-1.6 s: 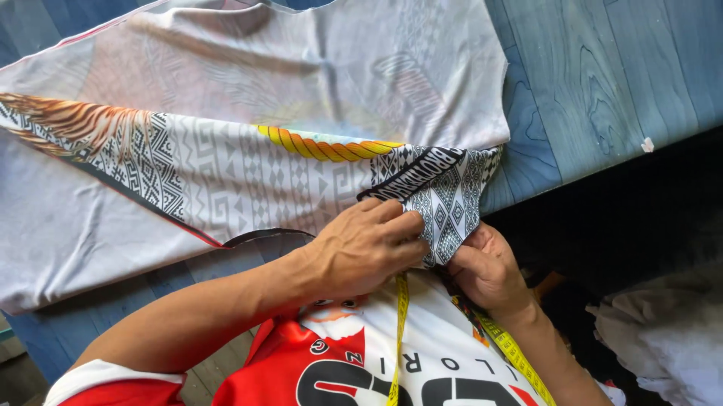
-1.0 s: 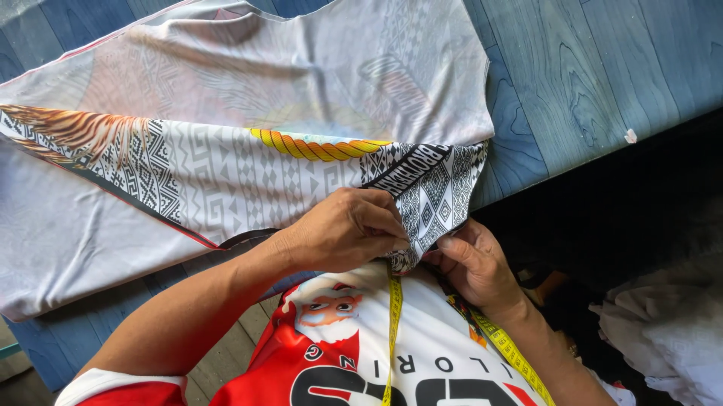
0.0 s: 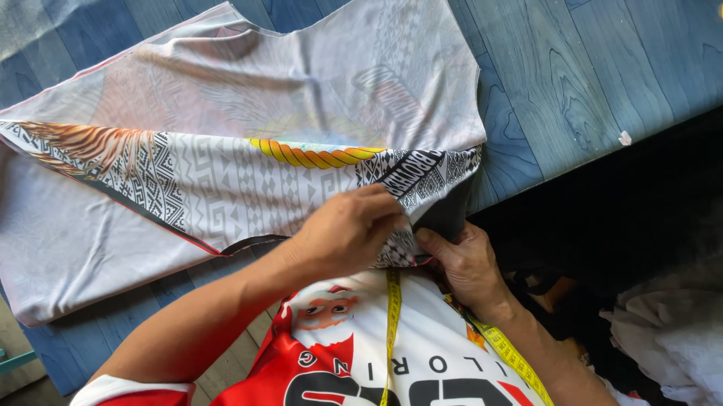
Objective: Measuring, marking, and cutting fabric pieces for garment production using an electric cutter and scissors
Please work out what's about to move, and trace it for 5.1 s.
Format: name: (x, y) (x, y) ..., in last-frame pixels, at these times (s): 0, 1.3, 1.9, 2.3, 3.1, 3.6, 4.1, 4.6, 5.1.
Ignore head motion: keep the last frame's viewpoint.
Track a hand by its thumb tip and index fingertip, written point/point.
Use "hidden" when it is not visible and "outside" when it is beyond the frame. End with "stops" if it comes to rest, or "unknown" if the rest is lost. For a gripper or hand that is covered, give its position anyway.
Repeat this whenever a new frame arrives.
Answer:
stack of printed jersey fabric panels: (260, 164) (277, 168) (267, 163) (279, 165) (279, 162) (266, 162) (263, 164) (230, 164) (210, 154)
left hand: (401, 218)/(401, 222) (413, 45)/(456, 8) (400, 38)/(432, 4) (407, 11)/(414, 6) outside (410, 11)/outside (394, 13)/(379, 4) (278, 101)/(273, 109) (253, 225)/(253, 232)
right hand: (420, 235)/(421, 234) (430, 245)/(419, 237) (441, 257)/(434, 257) (453, 75)/(449, 67) (413, 12)/(428, 11) outside (398, 20)/outside (448, 89)/(436, 86) (430, 211)/(415, 208)

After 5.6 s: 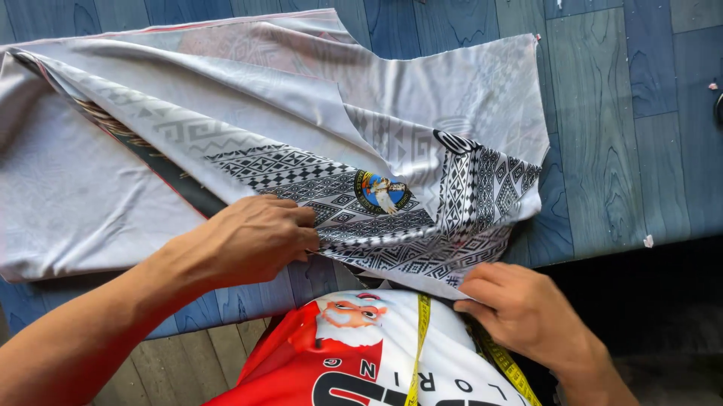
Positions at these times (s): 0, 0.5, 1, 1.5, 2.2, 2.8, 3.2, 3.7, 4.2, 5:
stack of printed jersey fabric panels: (288, 158) (306, 200) (287, 106) (255, 103) (304, 149) (307, 120) (323, 167) (350, 128) (362, 135) (328, 166)
left hand: (310, 256)/(301, 256) (372, 157)/(372, 151) (354, 179)/(347, 180) (355, 148)/(342, 160) (385, 73)/(387, 75) (354, 197)/(346, 201) (427, 91)/(451, 49) (496, 164)/(521, 152) (498, 167)/(526, 153) (512, 216)/(516, 189)
right hand: (459, 306)/(470, 301) (458, 232)/(460, 222) (477, 266)/(472, 254) (500, 250)/(488, 238) (545, 69)/(539, 66) (487, 257)/(476, 249) (547, 57)/(536, 54) (548, 79)/(551, 60) (493, 294)/(505, 270) (461, 286)/(458, 307)

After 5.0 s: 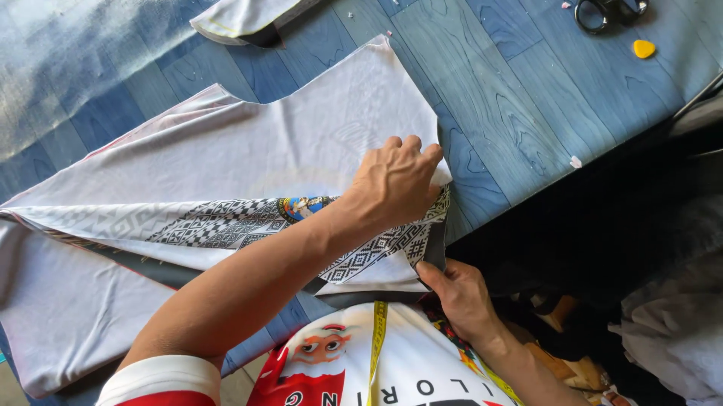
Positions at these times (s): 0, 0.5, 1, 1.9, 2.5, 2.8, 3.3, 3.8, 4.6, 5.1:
stack of printed jersey fabric panels: (254, 203) (250, 209) (252, 207) (236, 214) (226, 222) (233, 221) (274, 238) (274, 217) (285, 202) (215, 187)
left hand: (431, 185)/(428, 160) (429, 187)/(434, 168) (422, 162)/(419, 170) (156, 204)/(155, 194) (343, 261)/(343, 255) (354, 269)/(348, 268) (341, 115)/(344, 118) (352, 96)/(360, 94) (375, 61)/(382, 56) (373, 103)/(391, 82)
right hand: (422, 266)/(427, 287) (432, 219)/(435, 209) (433, 225)/(432, 223) (442, 208)/(415, 198) (446, 281)/(444, 269) (428, 274)/(418, 268) (422, 285)/(409, 263) (417, 283)/(413, 258) (449, 240)/(421, 239) (385, 118)/(379, 67)

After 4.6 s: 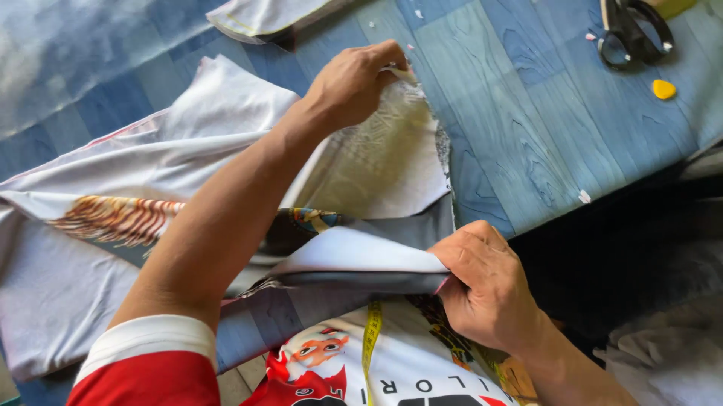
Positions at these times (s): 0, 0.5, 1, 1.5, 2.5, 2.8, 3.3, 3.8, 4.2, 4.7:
stack of printed jersey fabric panels: (294, 209) (224, 188) (227, 208) (239, 193) (215, 177) (221, 173) (228, 169) (226, 177) (232, 172) (230, 178)
left hand: (397, 72)/(405, 68) (392, 117)/(413, 99) (254, 114)/(250, 112) (260, 95)/(253, 97) (348, 139)/(355, 111) (351, 145)/(359, 107) (361, 139)/(361, 105) (364, 136)/(363, 107) (379, 137)/(372, 98) (379, 135)/(371, 99)
right hand: (456, 267)/(428, 264) (403, 134)/(403, 83) (417, 84)/(415, 81) (418, 81)/(424, 95) (410, 81)/(431, 96) (417, 154)/(415, 123) (439, 197)/(440, 187) (450, 205)/(457, 208) (445, 211)/(446, 210) (445, 196)/(449, 198)

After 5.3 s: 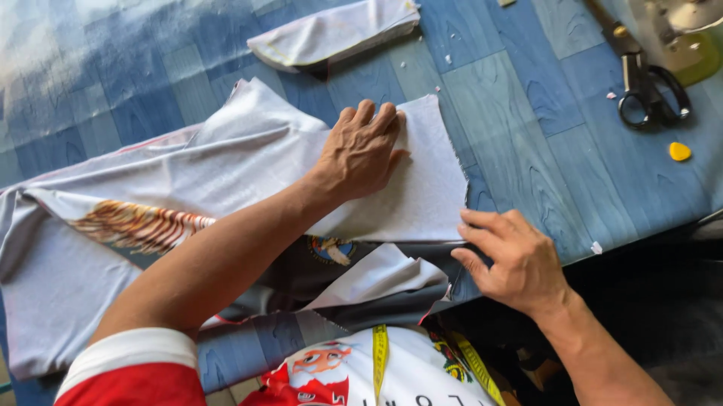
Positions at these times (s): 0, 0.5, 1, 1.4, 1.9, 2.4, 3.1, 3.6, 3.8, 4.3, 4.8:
stack of printed jersey fabric panels: (243, 197) (239, 201) (253, 225) (251, 233) (243, 244) (229, 262) (242, 291) (242, 233) (250, 221) (246, 187) (243, 189)
left hand: (399, 153)/(396, 116) (399, 147)/(393, 121) (373, 271)/(363, 267) (382, 331)/(383, 339) (370, 273)/(379, 266) (373, 302)/(380, 293) (369, 319)/(422, 341) (226, 198)/(246, 178) (302, 138)/(306, 131) (361, 154)/(353, 150) (381, 133)/(376, 130)
right hand: (452, 245)/(458, 230) (442, 264)/(440, 231) (460, 293)/(435, 252) (452, 296)/(435, 261) (404, 324)/(398, 312) (407, 342)/(397, 342) (393, 324)/(409, 293) (451, 218)/(435, 185) (432, 154)/(442, 114) (428, 147)/(438, 97) (431, 119)/(431, 95)

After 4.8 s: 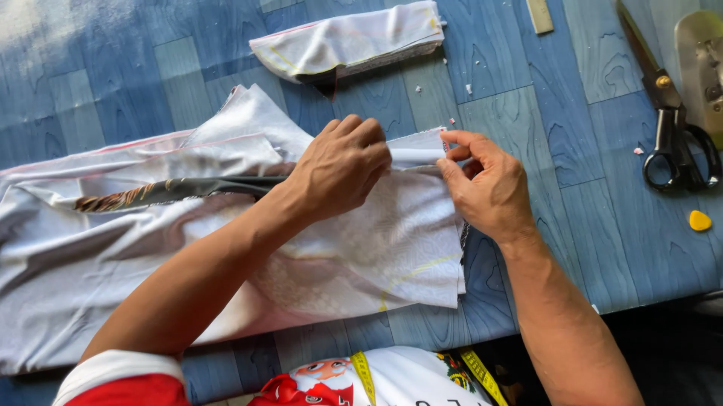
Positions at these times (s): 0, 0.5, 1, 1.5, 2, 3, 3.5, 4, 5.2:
stack of printed jersey fabric panels: (232, 220) (239, 213) (238, 208) (226, 197) (243, 188) (237, 220) (250, 226) (255, 194) (263, 219)
left hand: (385, 171)/(381, 168) (384, 197)/(395, 165) (368, 219)/(374, 218) (411, 146)/(413, 147) (422, 143)/(419, 143) (395, 191)/(389, 183) (412, 203)/(406, 204) (432, 141)/(431, 135) (410, 227)/(407, 229)
right hand: (441, 164)/(444, 138) (432, 169)/(434, 134) (437, 182)/(436, 165) (439, 192)/(461, 199) (443, 188)/(466, 201) (461, 184)/(436, 191) (462, 181)/(439, 191) (471, 184)/(454, 177) (464, 192)/(442, 195)

